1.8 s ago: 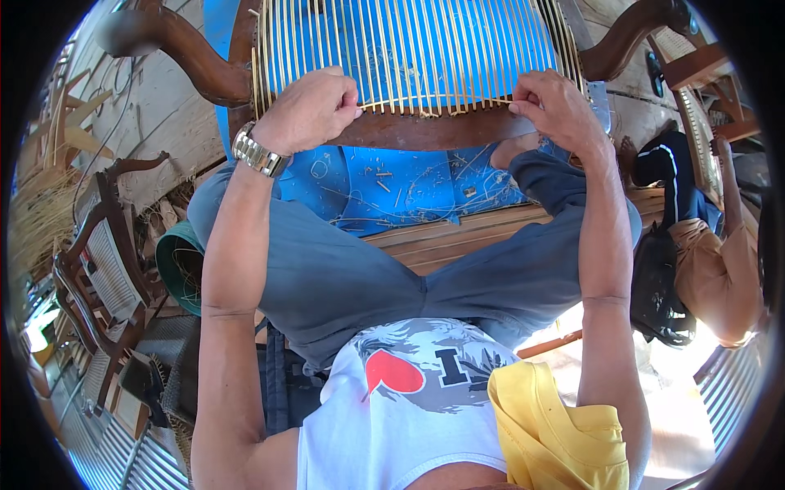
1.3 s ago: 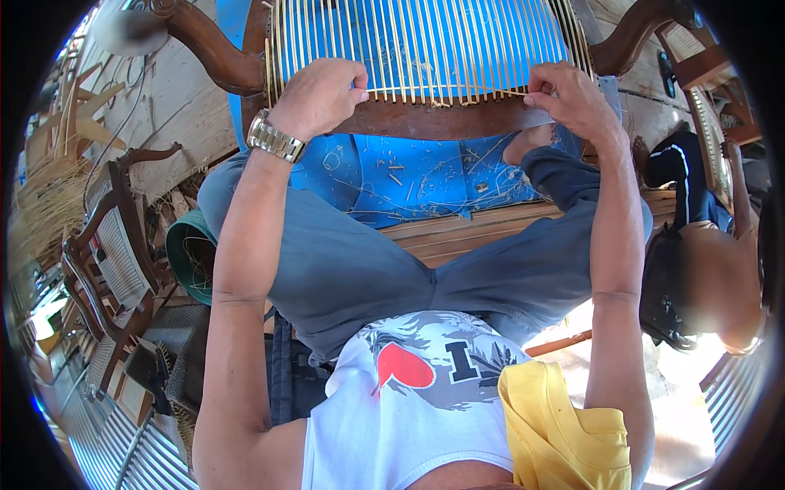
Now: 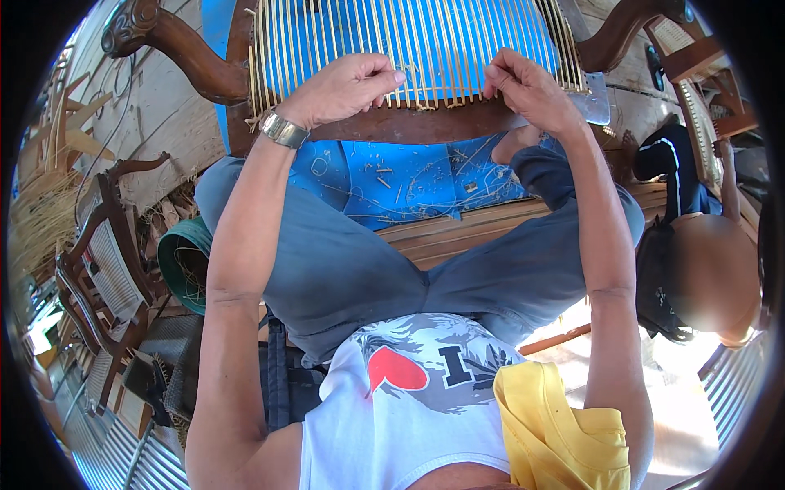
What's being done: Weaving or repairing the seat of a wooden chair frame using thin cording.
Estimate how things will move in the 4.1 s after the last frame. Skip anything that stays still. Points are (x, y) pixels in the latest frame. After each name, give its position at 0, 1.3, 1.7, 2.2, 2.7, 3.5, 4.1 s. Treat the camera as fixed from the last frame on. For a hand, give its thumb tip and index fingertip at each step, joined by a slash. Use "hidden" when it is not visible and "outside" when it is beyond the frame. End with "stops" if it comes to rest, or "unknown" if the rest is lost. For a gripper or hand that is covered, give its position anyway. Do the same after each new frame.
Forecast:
thin crosswise rattan strand: (432, 89) (431, 89) (431, 91) (431, 96) (395, 97) (387, 104) (442, 92)
left hand: (402, 76)/(385, 93) (433, 137)/(423, 80) (430, 140)/(424, 84) (433, 141)/(427, 90) (370, 95)/(350, 93) (369, 103)/(349, 108) (432, 120)/(424, 68)
right hand: (488, 72)/(494, 81) (447, 127)/(442, 72) (447, 130)/(442, 80) (450, 129)/(442, 81) (415, 148)/(401, 89) (410, 136)/(405, 95) (492, 93)/(495, 80)

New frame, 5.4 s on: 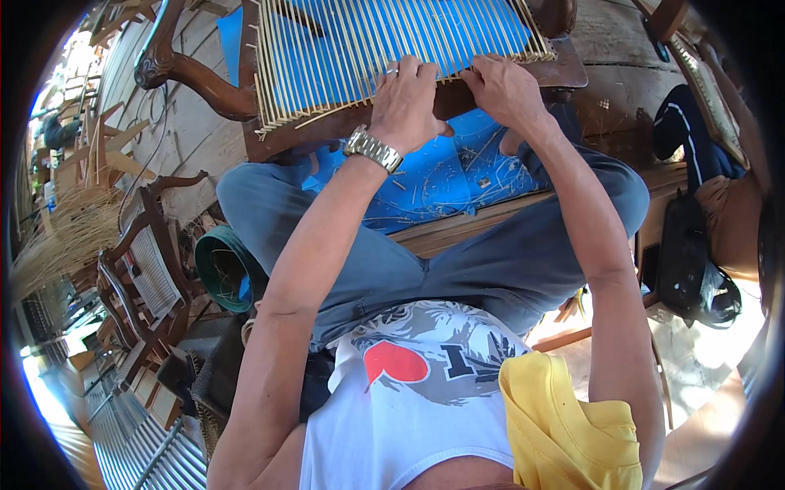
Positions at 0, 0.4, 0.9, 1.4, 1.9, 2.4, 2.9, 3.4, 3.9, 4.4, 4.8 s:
thin crosswise rattan strand: (439, 81) (443, 77) (443, 77) (440, 77) (411, 90) (409, 95) (408, 94) (405, 96) (374, 107) (377, 106) (385, 103)
left hand: (444, 126)/(429, 77) (445, 121)/(429, 78) (443, 121)/(431, 82) (444, 119)/(431, 79) (456, 130)/(440, 79) (414, 139)/(400, 88) (414, 142)/(397, 88) (396, 137)/(381, 90) (357, 115)/(339, 112) (363, 107)/(351, 120) (358, 110)/(343, 119)
right hand: (462, 69)/(479, 71) (466, 66)/(473, 66) (461, 64)/(477, 71) (463, 65)/(479, 72) (481, 75)/(494, 76) (427, 127)/(411, 83) (427, 130)/(411, 87) (428, 130)/(412, 79) (405, 140)/(386, 92) (407, 136)/(390, 97) (397, 136)/(383, 99)

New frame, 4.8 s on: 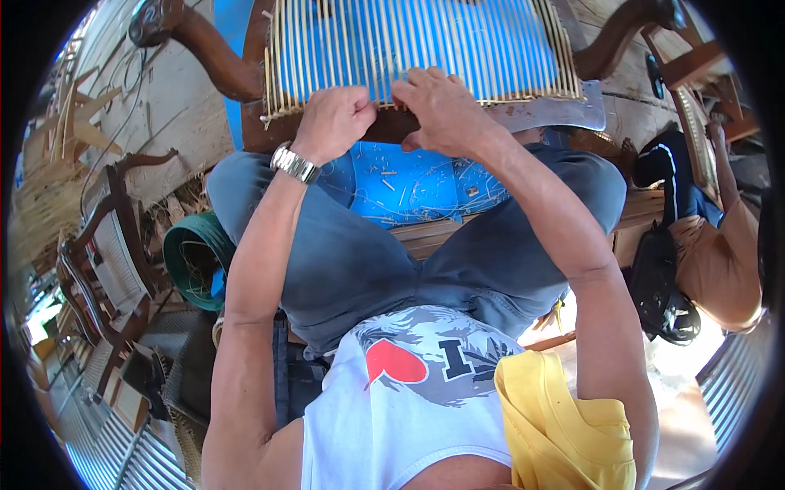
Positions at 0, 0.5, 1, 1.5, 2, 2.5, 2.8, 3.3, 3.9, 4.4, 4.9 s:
thin crosswise rattan strand: (405, 104) (429, 100) (447, 100) (450, 98) (452, 98) (459, 94) (461, 92) (459, 91) (436, 98) (423, 107) (433, 107)
left hand: (374, 106)/(355, 113) (398, 93)/(404, 62) (436, 96)/(450, 58) (428, 89)/(431, 70) (434, 106)/(441, 85) (457, 139)/(447, 94) (451, 136)/(445, 94) (455, 132)/(444, 91) (471, 171)/(475, 129) (353, 115)/(338, 109) (478, 149)/(473, 97)
right hand: (411, 140)/(404, 99) (499, 100)/(510, 90) (495, 92)/(507, 98) (491, 92)/(501, 97) (493, 92)/(504, 98) (488, 84)/(499, 91) (489, 83)/(499, 89) (489, 82)/(500, 92) (500, 91)/(509, 97) (518, 98)/(512, 90) (502, 113)/(517, 108)

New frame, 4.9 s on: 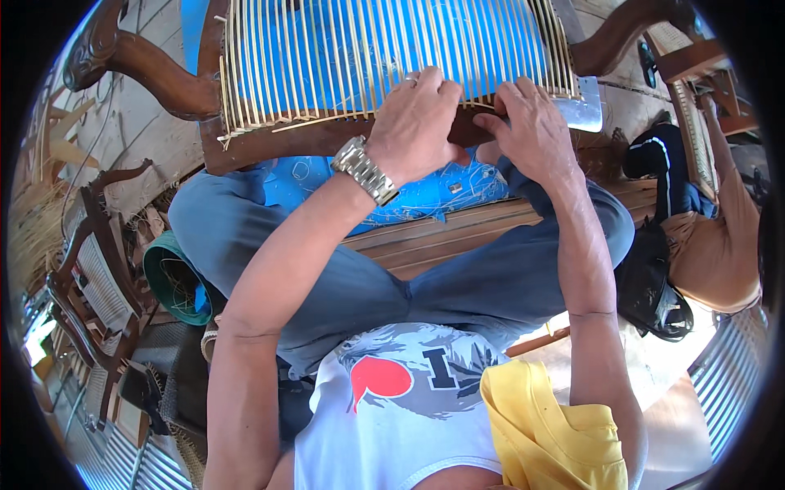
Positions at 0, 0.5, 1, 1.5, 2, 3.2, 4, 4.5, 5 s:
thin crosswise rattan strand: (411, 107) (418, 103) (418, 98) (397, 104) (390, 105) (400, 104) stops
left hand: (461, 152)/(456, 95) (451, 147)/(445, 100) (441, 137)/(439, 95) (452, 143)/(451, 100) (328, 121)/(309, 101) (264, 84)/(251, 66) (404, 258)/(409, 226) (390, 220)/(395, 199) (374, 216)/(372, 196)
right hand: (488, 111)/(505, 106) (469, 99)/(491, 102) (470, 91)/(483, 99) (479, 96)/(493, 108) (501, 85)/(506, 78) (609, 44)/(613, 32) (544, 85)/(544, 76) (409, 224)/(398, 202) (477, 168)/(468, 112)

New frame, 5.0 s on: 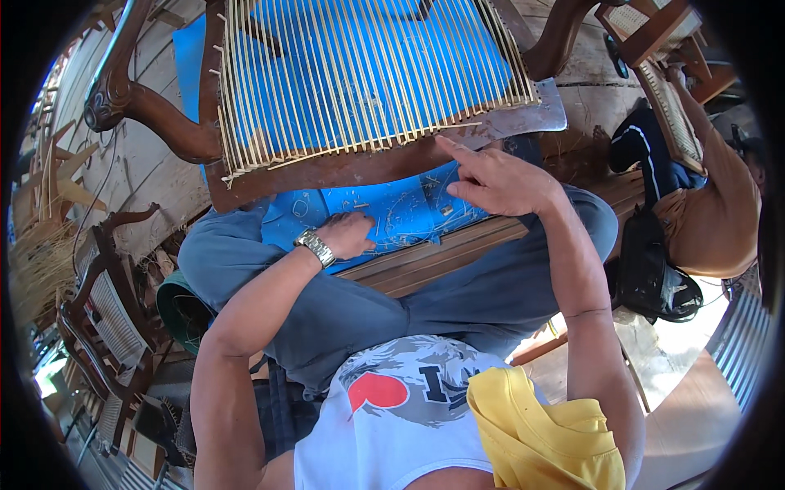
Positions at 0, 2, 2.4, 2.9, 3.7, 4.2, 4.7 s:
right hand: (454, 186)/(440, 135) (483, 148)/(469, 120) (560, 90)/(555, 82) (557, 71)/(568, 77) (531, 78)/(547, 82) (518, 109)/(538, 83) (507, 116)/(529, 86)

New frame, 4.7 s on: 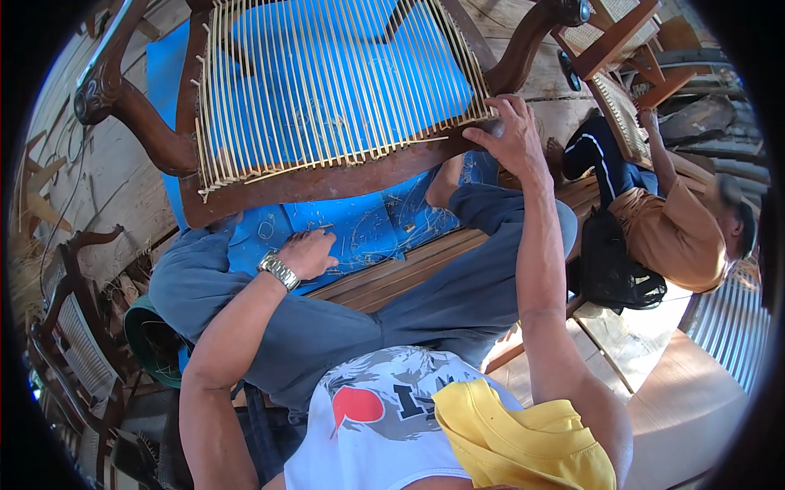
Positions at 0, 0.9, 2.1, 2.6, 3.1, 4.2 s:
left hand: (335, 262)/(328, 245) (331, 263)/(330, 241) (327, 266)/(322, 250) (346, 237)/(340, 227) (264, 195)/(254, 188) (353, 277)/(342, 245)
right hand: (469, 132)/(490, 104) (462, 138)/(475, 106) (434, 155)/(437, 112) (432, 110)/(437, 90) (431, 105)/(434, 88) (434, 215)/(434, 196)

